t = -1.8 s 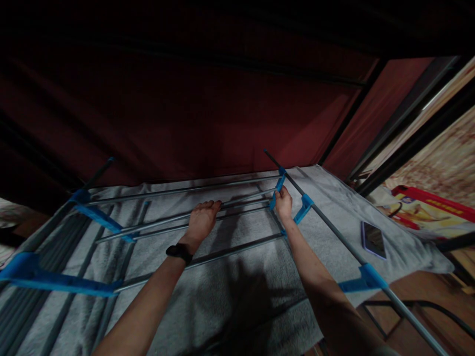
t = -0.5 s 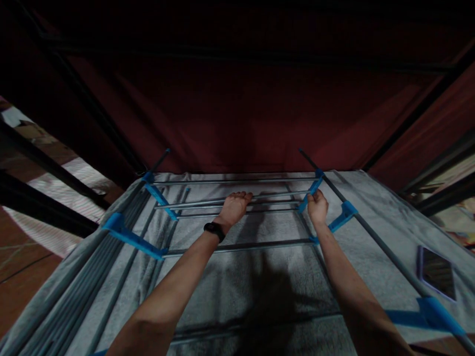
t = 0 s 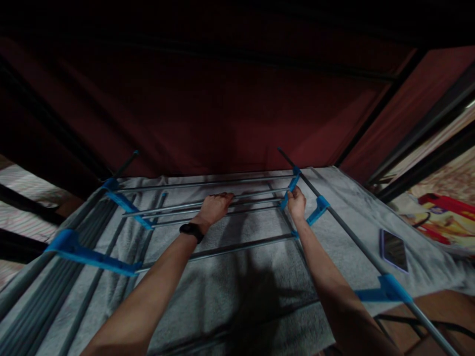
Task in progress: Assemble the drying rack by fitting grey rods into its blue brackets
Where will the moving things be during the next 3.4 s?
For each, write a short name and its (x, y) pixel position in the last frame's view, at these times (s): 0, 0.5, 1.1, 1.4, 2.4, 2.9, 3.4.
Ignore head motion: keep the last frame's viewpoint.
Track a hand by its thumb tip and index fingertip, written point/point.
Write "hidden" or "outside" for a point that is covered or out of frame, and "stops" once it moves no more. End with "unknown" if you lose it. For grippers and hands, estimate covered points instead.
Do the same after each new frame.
left hand: (230, 201)/(232, 199) (231, 198)/(232, 198) (221, 200)/(231, 192) (213, 203)/(218, 198) (205, 214)/(207, 205) (209, 222)/(211, 205) (154, 237)/(152, 227)

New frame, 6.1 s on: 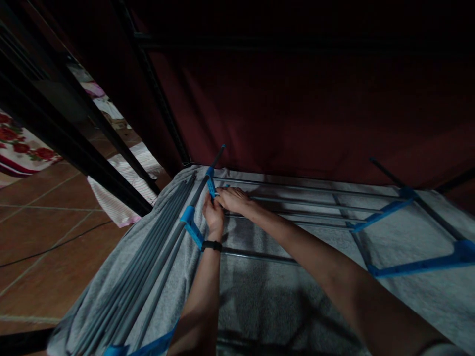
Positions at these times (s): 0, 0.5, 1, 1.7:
right hand: (217, 197)/(218, 196) (224, 197)/(223, 197) (226, 182)/(223, 176) (225, 183)/(214, 181)

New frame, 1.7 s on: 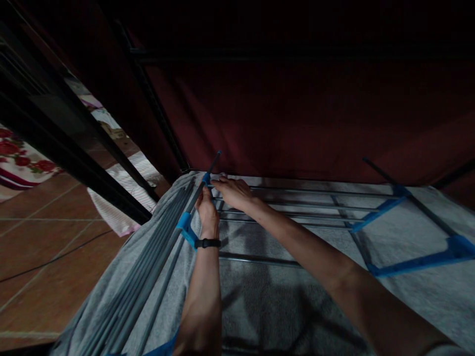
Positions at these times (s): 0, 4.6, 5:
right hand: (221, 189)/(210, 186) (249, 226)/(242, 221) (236, 223)/(233, 223)

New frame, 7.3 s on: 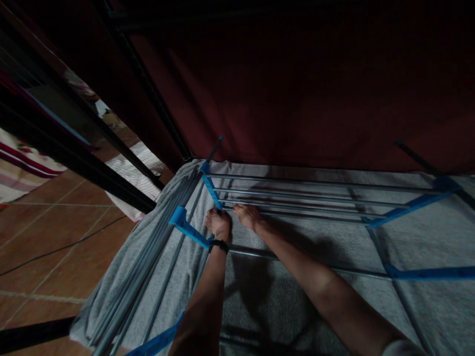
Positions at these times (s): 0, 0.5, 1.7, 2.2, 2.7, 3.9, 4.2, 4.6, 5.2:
drying rack frame with blue brackets: (291, 259) (289, 259) (281, 254) (283, 254) (285, 254) (284, 252) (289, 258) (292, 250) (291, 241)
right hand: (234, 212)/(233, 214) (252, 216)/(249, 210) (254, 215)/(251, 212) (285, 226)/(276, 214) (330, 265)/(324, 251) (413, 270)/(414, 264) (413, 267)/(407, 263) (420, 261)/(413, 255) (408, 248)/(403, 245)

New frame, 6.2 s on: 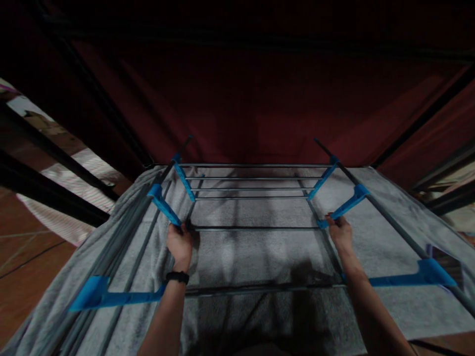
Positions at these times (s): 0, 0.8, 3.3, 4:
left hand: (183, 226)/(181, 228) (183, 229)/(182, 228) (267, 228)/(275, 225) (265, 228)/(274, 224)
right hand: (328, 216)/(327, 216) (327, 218)/(328, 217) (319, 230)/(319, 223) (319, 231)/(318, 225)

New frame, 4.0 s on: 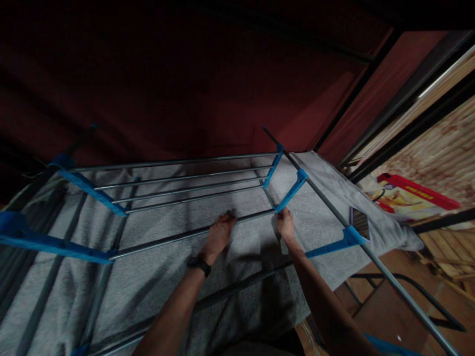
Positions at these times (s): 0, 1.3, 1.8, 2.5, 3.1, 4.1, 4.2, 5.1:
left hand: (227, 227)/(236, 221) (226, 228)/(236, 221) (226, 227)/(236, 221) (227, 227)/(237, 222) (224, 232)/(231, 223) (98, 284)/(81, 280) (112, 267)/(107, 260) (115, 263)/(110, 260)

